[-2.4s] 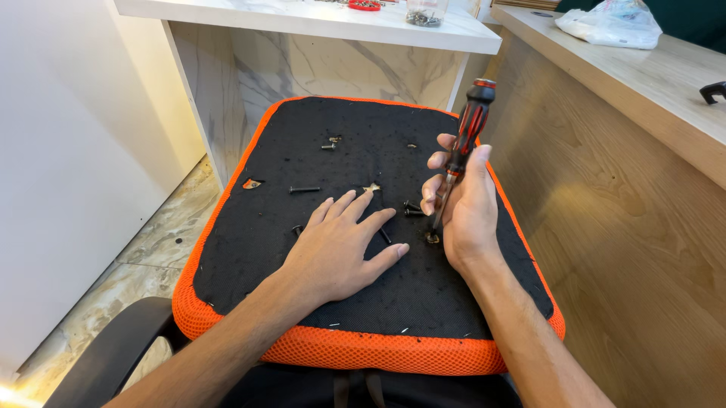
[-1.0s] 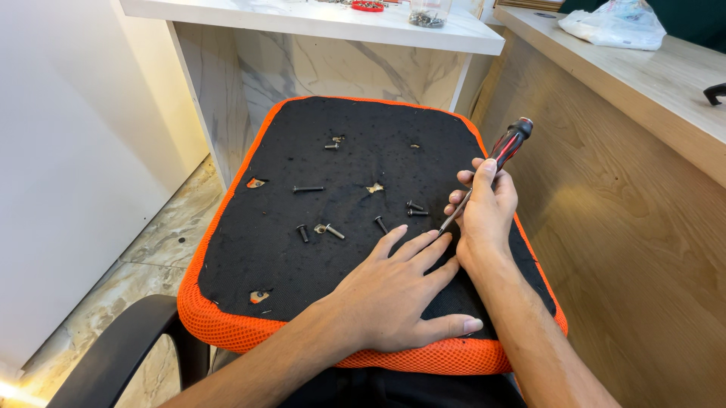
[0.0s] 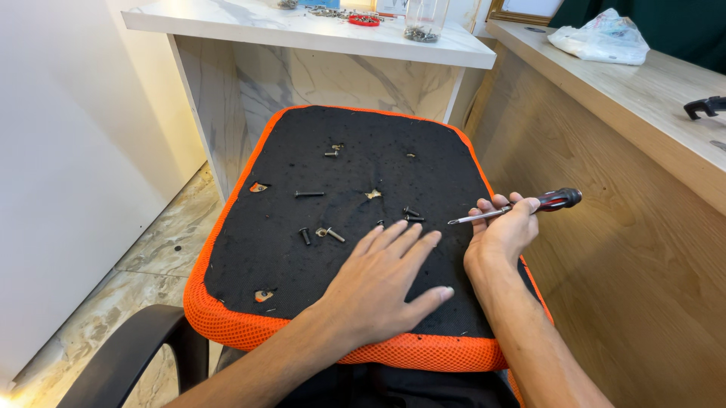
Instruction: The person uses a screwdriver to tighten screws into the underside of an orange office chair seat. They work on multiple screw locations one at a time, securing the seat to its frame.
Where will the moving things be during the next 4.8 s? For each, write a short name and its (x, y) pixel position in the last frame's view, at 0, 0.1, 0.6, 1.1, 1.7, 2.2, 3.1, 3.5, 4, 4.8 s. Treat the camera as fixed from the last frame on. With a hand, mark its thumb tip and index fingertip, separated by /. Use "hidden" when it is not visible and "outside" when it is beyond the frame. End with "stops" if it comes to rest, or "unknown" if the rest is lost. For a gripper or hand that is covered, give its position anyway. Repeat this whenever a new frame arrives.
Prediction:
red and black screwdriver: (531, 206) (532, 210) (527, 206) (520, 208) (517, 207) (513, 205) (511, 202) (510, 201) (510, 200) (402, 140)
silver screw: (336, 235) (336, 235) (336, 235) (336, 235) (333, 232) (321, 217) (322, 221) (323, 227) stops
left hand: (446, 296)/(429, 232) (428, 285)/(412, 223) (353, 254)/(331, 199) (348, 250)/(338, 215) (331, 232)/(324, 225) (319, 220)/(307, 216) (323, 219)/(324, 209) (324, 229)/(325, 217) (332, 239)/(333, 227) (309, 237)/(316, 225)
right hand: (538, 202)/(513, 196) (539, 203)/(515, 197) (524, 195)/(505, 199) (523, 196)/(500, 197) (523, 194)/(498, 197) (519, 193)/(493, 195) (515, 191)/(489, 194) (514, 190)/(489, 194) (514, 189)/(489, 195) (391, 146)/(385, 128)

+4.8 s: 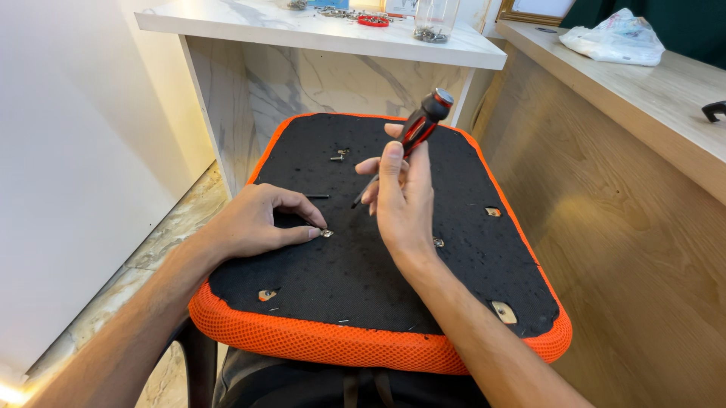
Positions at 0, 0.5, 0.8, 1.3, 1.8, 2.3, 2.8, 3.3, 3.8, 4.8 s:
red and black screwdriver: (406, 141) (400, 166) (394, 159) (379, 160) (379, 159) (379, 158) (371, 155) (370, 153) (375, 157) (386, 163)
left hand: (313, 237)/(320, 225) (314, 235)/(323, 219) (314, 235)/(322, 220) (315, 234)/(322, 220) (317, 235)/(323, 222) (320, 236)/(326, 224) (324, 239)/(333, 221) (339, 235)/(333, 224) (340, 237)/(336, 223) (335, 242)/(337, 223)
right hand: (395, 146)/(390, 128) (390, 160)/(388, 155) (380, 159)/(379, 146) (363, 159)/(361, 148) (367, 158)/(356, 146) (367, 160)/(355, 151) (376, 158)/(346, 155) (372, 158)/(347, 147) (383, 159)/(347, 158) (376, 157)/(369, 144)

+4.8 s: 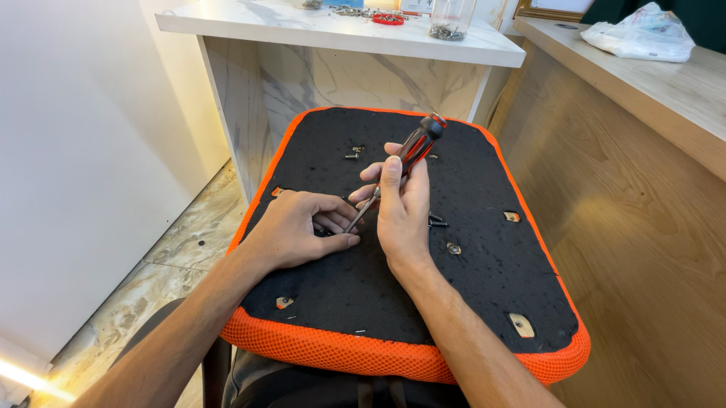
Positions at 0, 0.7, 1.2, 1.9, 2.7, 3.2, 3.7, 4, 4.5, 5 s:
red and black screwdriver: (405, 164) (399, 165) (390, 161) (370, 147) (382, 150) (387, 149) (381, 151) (384, 148) (380, 154) (379, 155)
left hand: (352, 244)/(354, 224) (329, 236)/(356, 221) (321, 221)/(348, 219) (346, 237)/(348, 226) (351, 238)/(355, 221) (325, 228)/(354, 208) (333, 211)/(328, 186) (333, 212)/(327, 190) stops
right hand: (395, 158)/(387, 145) (385, 158)/(386, 145) (386, 166)/(367, 146) (394, 132)/(344, 136) (374, 141)/(353, 141) (388, 141)/(360, 148) (373, 149)/(363, 140) (382, 144)/(367, 145) (372, 149)/(370, 151) (369, 150)/(366, 151)

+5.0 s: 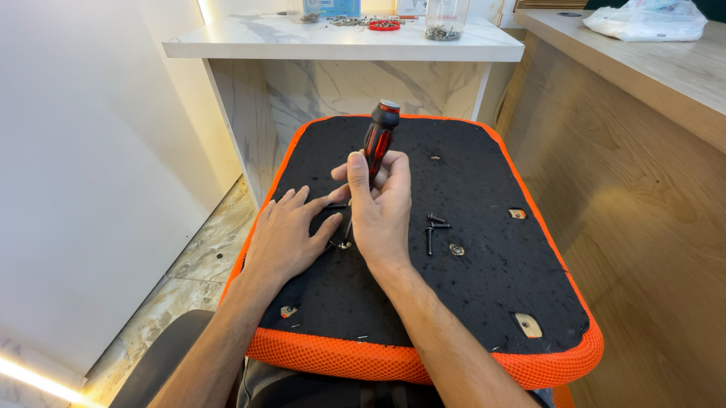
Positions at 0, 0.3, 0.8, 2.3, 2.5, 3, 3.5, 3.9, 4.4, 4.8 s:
red and black screwdriver: (372, 161) (368, 156) (371, 153) (354, 157) (372, 166) (382, 167) (364, 156) (362, 157) (363, 157) (369, 157)
right hand: (360, 157)/(360, 158) (374, 157)/(348, 158) (373, 150)/(354, 148) (352, 159)/(345, 152) (352, 162)/(354, 152) (363, 160)/(361, 155) (355, 157)/(353, 153) (372, 159)/(351, 147) (372, 162)/(346, 153) (375, 161)/(353, 149)

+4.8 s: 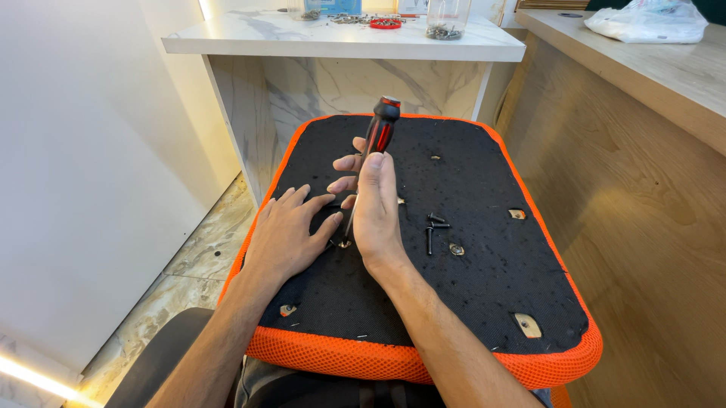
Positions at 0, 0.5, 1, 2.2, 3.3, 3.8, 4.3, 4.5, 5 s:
red and black screwdriver: (371, 154) (377, 158) (376, 155) (374, 155) (367, 154) (366, 153) (375, 154) (372, 159) (384, 170)
right hand: (377, 158)/(355, 146) (394, 155)/(366, 144) (385, 156)/(363, 146) (383, 152)/(357, 150) (375, 152)/(350, 145) (368, 157)/(351, 146) (379, 151)/(357, 145) (361, 154)/(358, 150) (361, 159)/(366, 159)

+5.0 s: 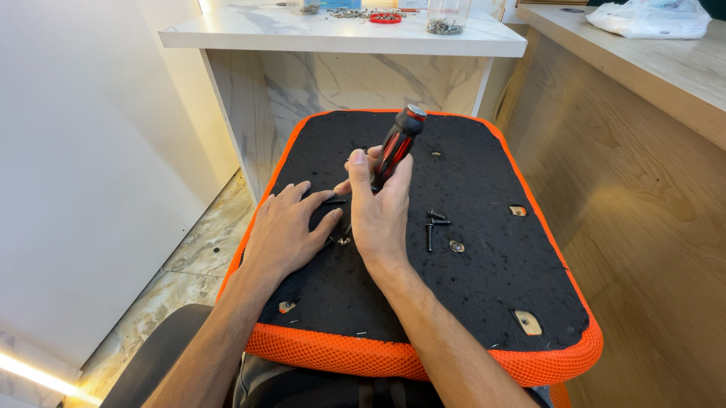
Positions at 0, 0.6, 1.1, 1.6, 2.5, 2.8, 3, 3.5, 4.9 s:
red and black screwdriver: (385, 167) (389, 164) (369, 157) (365, 152) (377, 157) (378, 155) (380, 159) (385, 154) (371, 154)
right hand: (361, 156)/(367, 156) (373, 153)/(370, 152) (347, 151)/(342, 158) (356, 153)/(350, 153) (392, 151)/(360, 145) (370, 150)/(359, 158) (398, 154)/(364, 149) (376, 155)/(365, 144) (362, 153)/(361, 150)

